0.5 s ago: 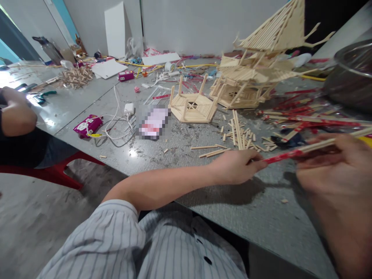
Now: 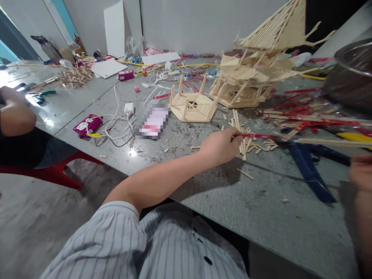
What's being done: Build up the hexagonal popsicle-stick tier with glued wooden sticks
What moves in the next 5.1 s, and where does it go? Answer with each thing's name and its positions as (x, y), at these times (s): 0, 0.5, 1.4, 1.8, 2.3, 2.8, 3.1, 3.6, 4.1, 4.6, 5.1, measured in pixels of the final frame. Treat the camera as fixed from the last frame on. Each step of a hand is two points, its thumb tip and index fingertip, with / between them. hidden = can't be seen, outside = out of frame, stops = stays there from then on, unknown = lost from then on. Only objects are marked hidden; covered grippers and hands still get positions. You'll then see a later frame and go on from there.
pair of long wooden chopsticks: hidden (315, 143) (312, 137) (322, 132) (324, 128) (324, 126) (325, 127) (308, 121) (277, 125) (287, 125) (283, 111)
red and clear chopstick wrapper: (259, 136) (239, 131) (212, 123) stops
left hand: (242, 138)/(243, 142) (231, 122)/(222, 115) (261, 154)/(257, 163) (262, 159)/(252, 164) (262, 160)/(252, 165) (263, 159)/(248, 162) (264, 158)/(248, 161) (261, 153)/(255, 162) (258, 155)/(255, 153) (263, 158)/(259, 159) (255, 144)/(251, 145)

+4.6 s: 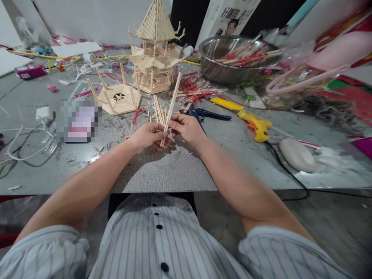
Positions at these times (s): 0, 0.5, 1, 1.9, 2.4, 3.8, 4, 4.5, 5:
pair of long wooden chopsticks: (171, 107) (167, 98) (135, 71) (188, 109) (176, 129) hidden hidden hidden hidden
red and clear chopstick wrapper: (138, 114) (138, 114) (138, 114) (138, 114) (138, 114) (147, 129) (149, 132) (177, 116) (177, 120)
hexagonal stick tier with upright posts: (119, 98) (119, 98) (119, 98) (119, 98) (119, 98) (127, 113) (128, 114) (127, 116) (129, 112)
left hand: (170, 134)/(168, 136) (162, 125)/(160, 127) (146, 109)/(143, 111) (156, 128)/(154, 127) (138, 125)/(131, 126) (143, 121)/(139, 124) (142, 122)/(141, 124) (135, 116)/(132, 114) (136, 140)/(134, 140)
right hand: (164, 122)/(167, 125) (169, 117)/(170, 121) (163, 128)/(162, 128) (177, 110)/(177, 116) (170, 122)/(174, 129) (154, 139)/(149, 133) (152, 142)/(149, 134) (164, 126)/(168, 122) (157, 140)/(156, 140)

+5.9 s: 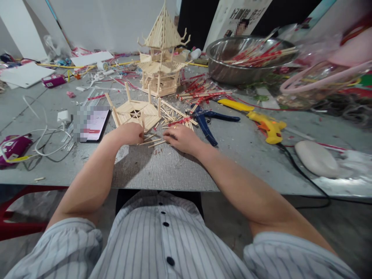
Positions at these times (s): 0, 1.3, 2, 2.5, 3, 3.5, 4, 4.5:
hexagonal stick tier with upright posts: (136, 115) (136, 115) (136, 115) (139, 112) (144, 112) (146, 113) (145, 113) (147, 115)
short wooden stick: (149, 137) (156, 97) (166, 115) (166, 120) (164, 126) (165, 128) (165, 126) (167, 122)
left hand: (141, 141)/(139, 143) (157, 121)/(155, 119) (135, 108)/(134, 110) (148, 122)/(149, 123) (156, 117)/(151, 119) (155, 120)/(152, 121) (155, 120)/(153, 122) (159, 125)/(158, 127)
right hand: (164, 138)/(164, 138) (167, 126)/(167, 129) (165, 121)/(167, 123) (166, 125)/(168, 126) (165, 132)/(164, 132) (165, 132)/(164, 130) (164, 131)/(165, 126) (164, 131)/(166, 127)

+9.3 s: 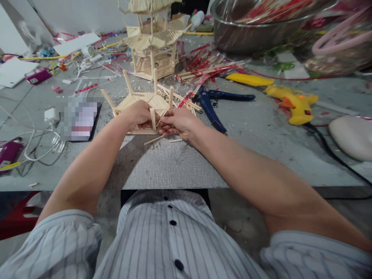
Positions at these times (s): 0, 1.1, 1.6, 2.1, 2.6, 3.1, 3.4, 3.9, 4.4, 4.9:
short wooden stick: (162, 116) (162, 117) (162, 116) (162, 116) (162, 116) (162, 117) (162, 116) (161, 116) (161, 117) (174, 106)
right hand: (160, 119)/(160, 120) (160, 119)/(161, 120) (160, 120)/(160, 121) (161, 118)/(161, 120) (162, 117)/(161, 118) (163, 114)/(161, 119) (163, 115)/(160, 119) (163, 115)/(161, 119) (163, 114)/(161, 120) (172, 111)/(175, 115)

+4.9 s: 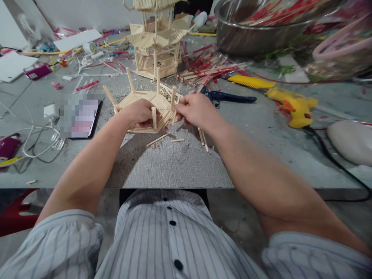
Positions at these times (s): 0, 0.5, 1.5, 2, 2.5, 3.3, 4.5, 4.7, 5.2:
short wooden stick: (158, 139) (158, 139) (181, 127) (165, 121) (162, 121) (160, 120) (164, 115) stops
right hand: (174, 110)/(177, 115) (170, 127)/(174, 126) (178, 119)/(178, 123) (165, 120)/(165, 121) (162, 119)/(160, 121) (158, 119)/(159, 121) (162, 116)/(162, 117) stops

